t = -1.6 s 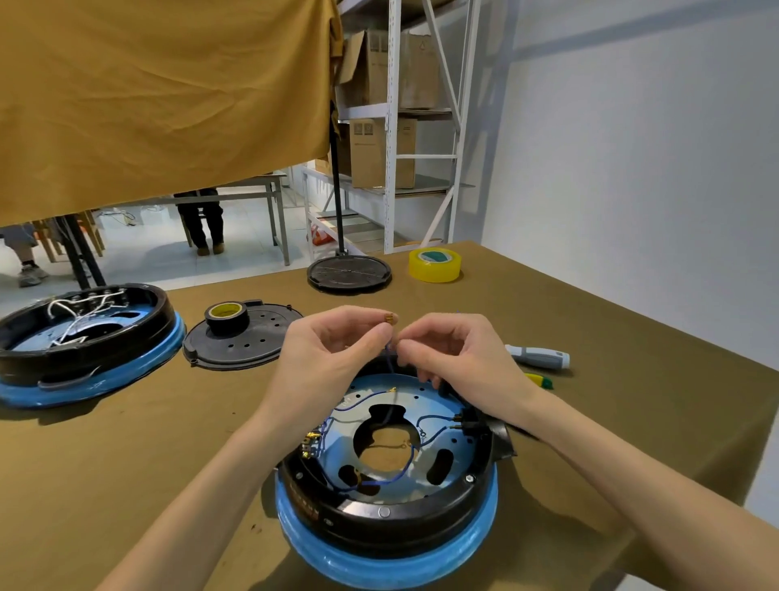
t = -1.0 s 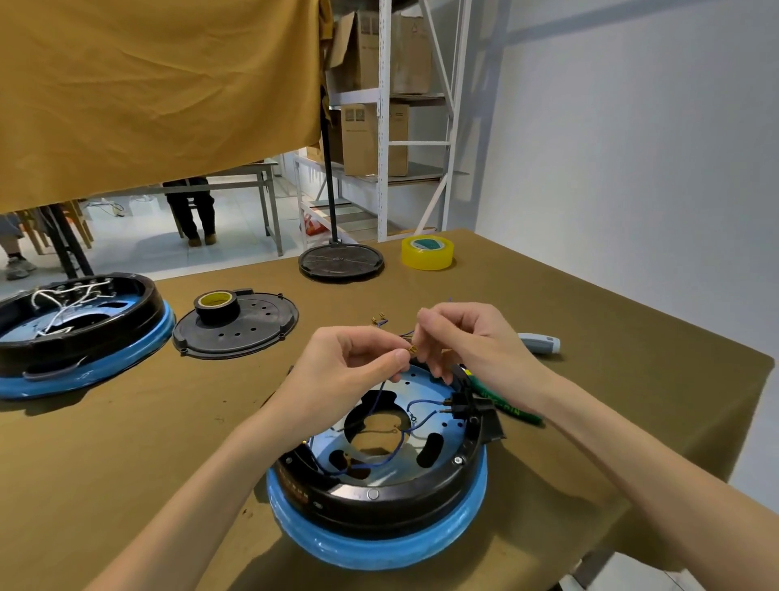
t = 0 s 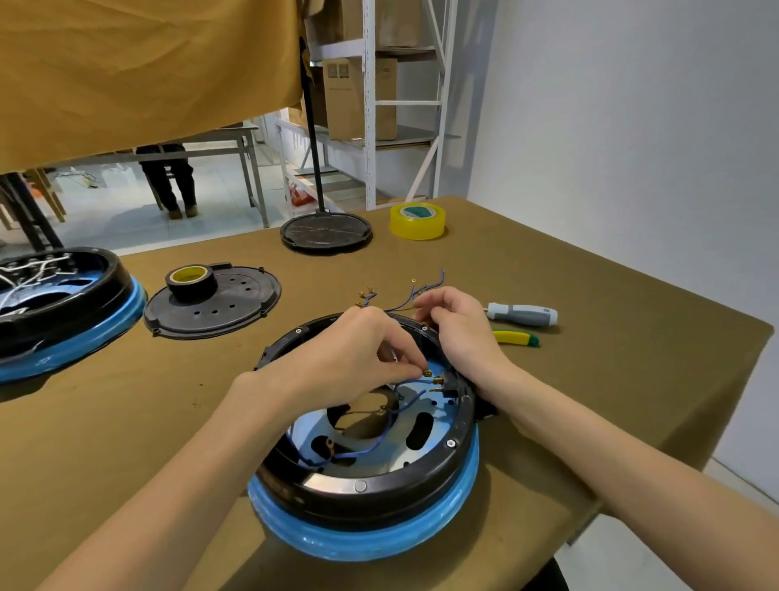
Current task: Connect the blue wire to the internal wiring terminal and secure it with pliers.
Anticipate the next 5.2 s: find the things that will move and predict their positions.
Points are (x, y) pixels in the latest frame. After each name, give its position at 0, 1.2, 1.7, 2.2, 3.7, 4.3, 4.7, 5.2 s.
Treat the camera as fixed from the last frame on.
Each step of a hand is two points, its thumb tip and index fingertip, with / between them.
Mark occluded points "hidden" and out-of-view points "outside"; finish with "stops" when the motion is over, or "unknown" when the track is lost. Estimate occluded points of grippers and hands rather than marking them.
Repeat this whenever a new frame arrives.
blue wire with brass end connector: (397, 392) (400, 390) (407, 385) (363, 398) (358, 400) (402, 389) (406, 386) (407, 381)
left hand: (419, 369)/(428, 370) (421, 368)/(424, 378) (435, 364)/(431, 381) (429, 369)/(421, 390) (427, 373)/(417, 390) (425, 368)/(428, 378) (421, 371)/(431, 379) (411, 372)/(419, 376)
right hand: (440, 312)/(415, 306) (426, 312)/(406, 313) stops

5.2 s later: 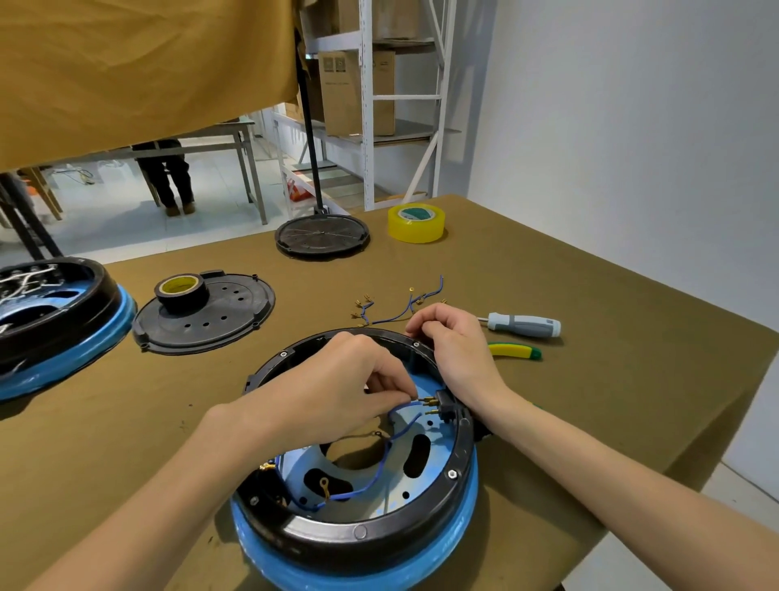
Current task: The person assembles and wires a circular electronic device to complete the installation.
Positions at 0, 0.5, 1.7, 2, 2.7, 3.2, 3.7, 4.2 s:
blue wire with brass end connector: (404, 403) (402, 403) (366, 409) stops
blue wire with several brass terminals: (382, 318) (382, 318) (380, 284) (372, 286) (356, 312) stops
short blue wire with brass connectors: hidden hidden hidden hidden (431, 313) (453, 253) (395, 317) (353, 354)
left hand: (408, 396)/(417, 401) (408, 393)/(424, 394) (296, 347)/(313, 316) (299, 346)/(315, 318) (301, 349)/(316, 320) (299, 347)/(316, 323) (299, 348)/(318, 328) (290, 343)/(312, 327)
right hand: (428, 329)/(408, 333) (430, 328)/(408, 334) (416, 270)/(408, 286) (419, 265)/(413, 272) (424, 301)/(442, 301) (440, 229)/(440, 237) (385, 310)/(361, 314) (358, 359)/(327, 352)

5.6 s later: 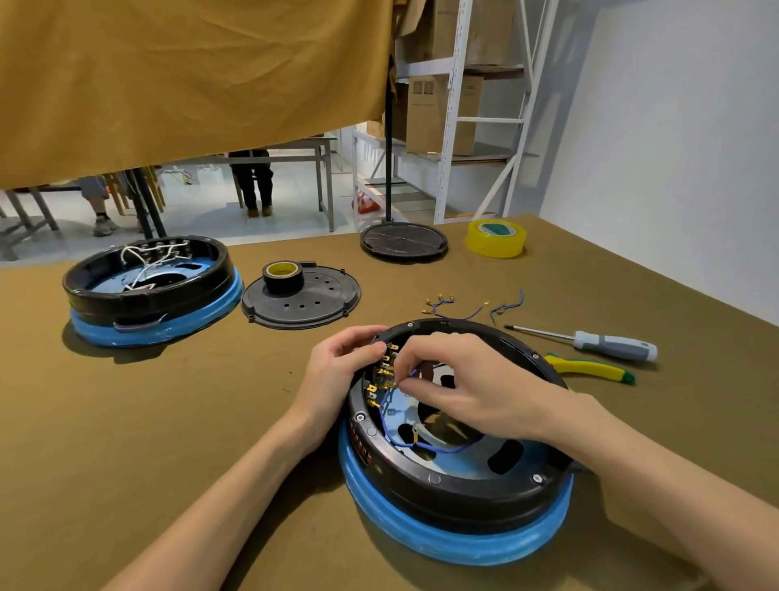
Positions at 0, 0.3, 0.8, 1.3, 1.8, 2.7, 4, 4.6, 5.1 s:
short blue wire with brass connectors: (396, 385) (400, 393) (401, 373) (441, 350) (417, 366) (410, 372) (404, 367) (397, 367) (394, 378)
left hand: (381, 348)/(390, 330) (381, 348)/(390, 329) (383, 347)/(390, 330) (382, 347)/(390, 331) (383, 347)/(389, 332) (383, 346)/(389, 331) (383, 343)/(388, 328) (385, 337)/(378, 329) (379, 348)/(372, 312)
right hand: (404, 382)/(401, 384) (397, 400)/(393, 401) (412, 358)/(409, 365) (433, 343)/(426, 333) (416, 364)/(406, 350) (416, 362)/(412, 363) (408, 365)/(402, 361) (396, 370)/(398, 365) (388, 369)/(392, 370)

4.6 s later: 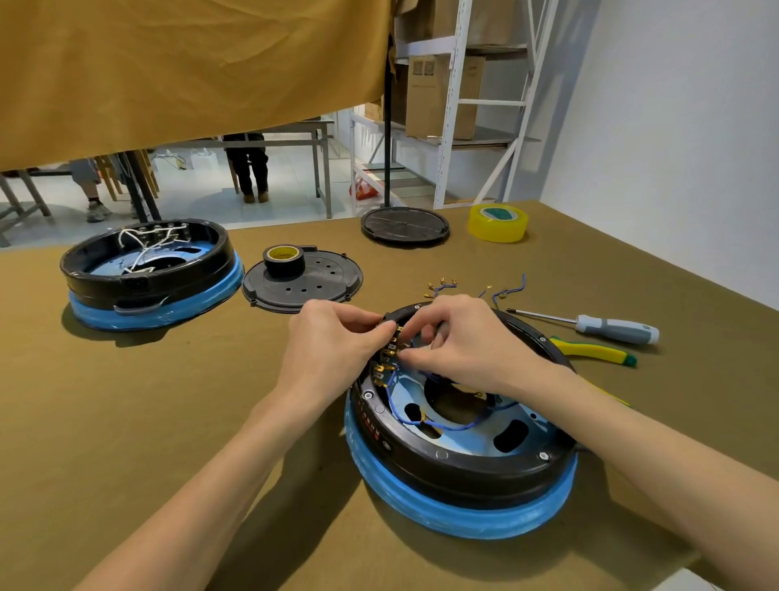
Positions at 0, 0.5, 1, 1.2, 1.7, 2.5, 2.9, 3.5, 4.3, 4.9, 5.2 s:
short blue wire with brass connectors: (403, 349) (399, 361) (403, 360) (402, 360) (396, 357) (410, 346) (406, 349) (407, 353) (399, 353) (434, 350) (434, 350)
left hand: (391, 319)/(383, 311) (385, 329)/(377, 294) (379, 340)/(375, 323) (378, 341)/(375, 323) (378, 341)/(376, 326) (379, 340)/(376, 322) (385, 325)/(398, 341) (384, 327)/(401, 344) (385, 320)/(402, 316) (385, 324)/(393, 312) (384, 324)/(395, 312)
right hand: (401, 352)/(403, 347) (393, 351)/(397, 352) (402, 352)/(401, 353) (401, 351)/(401, 352) (392, 347)/(393, 347) (414, 329)/(407, 332) (403, 331)/(404, 341) (401, 330)/(404, 338) (398, 337)/(397, 340) (463, 304)/(466, 302) (466, 287)/(466, 288)

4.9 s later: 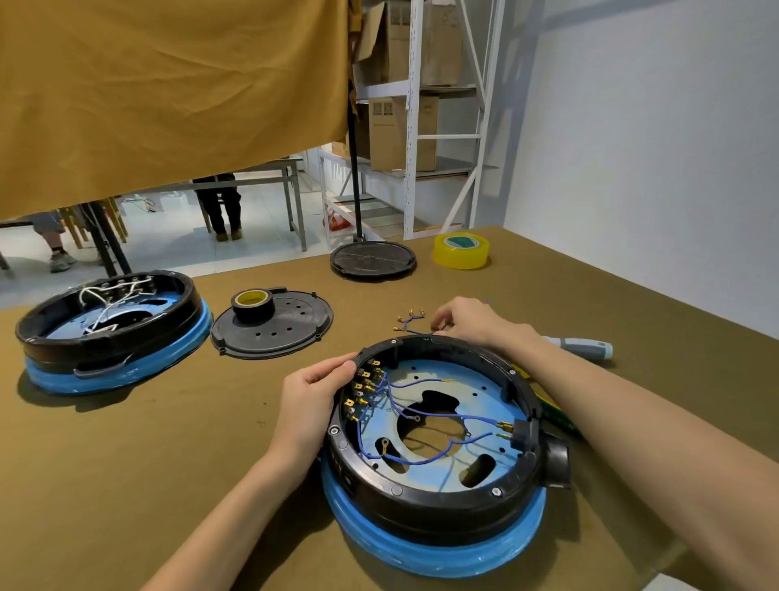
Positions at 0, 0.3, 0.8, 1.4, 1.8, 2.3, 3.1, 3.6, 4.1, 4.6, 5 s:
blue wire with brass ring terminal: (471, 321) (469, 323) (467, 324) (479, 302) (411, 324) (384, 382) (407, 382) (410, 407) stops
right hand: (431, 335)/(434, 332) (431, 319)/(432, 319) (477, 317)/(472, 319) (477, 304)/(470, 302) (415, 330)/(400, 330) (378, 367)/(366, 381) (373, 383)/(371, 397) (369, 402)/(367, 413) stops

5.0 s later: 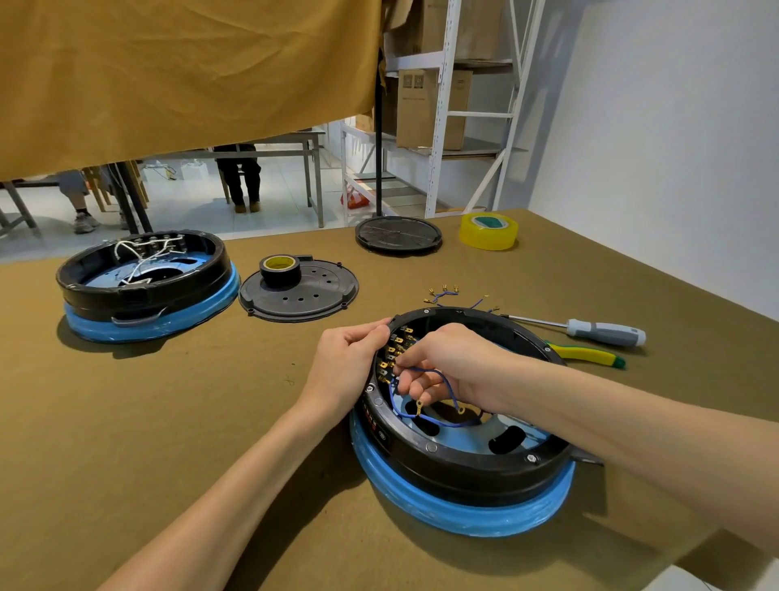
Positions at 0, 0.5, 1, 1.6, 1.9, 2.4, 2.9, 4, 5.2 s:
round black and blue appliance housing with blue wiring: (461, 417) (461, 417) (461, 416) (460, 417) (460, 417) (461, 418) (463, 418) (460, 419) (446, 423)
blue wire with brass ring terminal: (438, 373) (442, 375) (445, 373) (441, 374) (439, 380) (458, 389) (455, 387) (450, 375) hidden
left hand: (382, 327)/(389, 319) (382, 325)/(392, 317) (381, 324)/(393, 317) (381, 324)/(395, 317) (382, 325)/(394, 316) (381, 327)/(392, 318) (383, 327)/(390, 332) (384, 333)/(378, 338) (485, 382)/(505, 377)
right hand: (402, 365)/(398, 378) (401, 360)/(396, 370) (401, 364)/(396, 369) (400, 363)/(394, 365) (398, 364)/(391, 370) (396, 363)/(399, 377) (404, 364)/(403, 375) (400, 363)/(395, 370) (466, 324)/(472, 322)

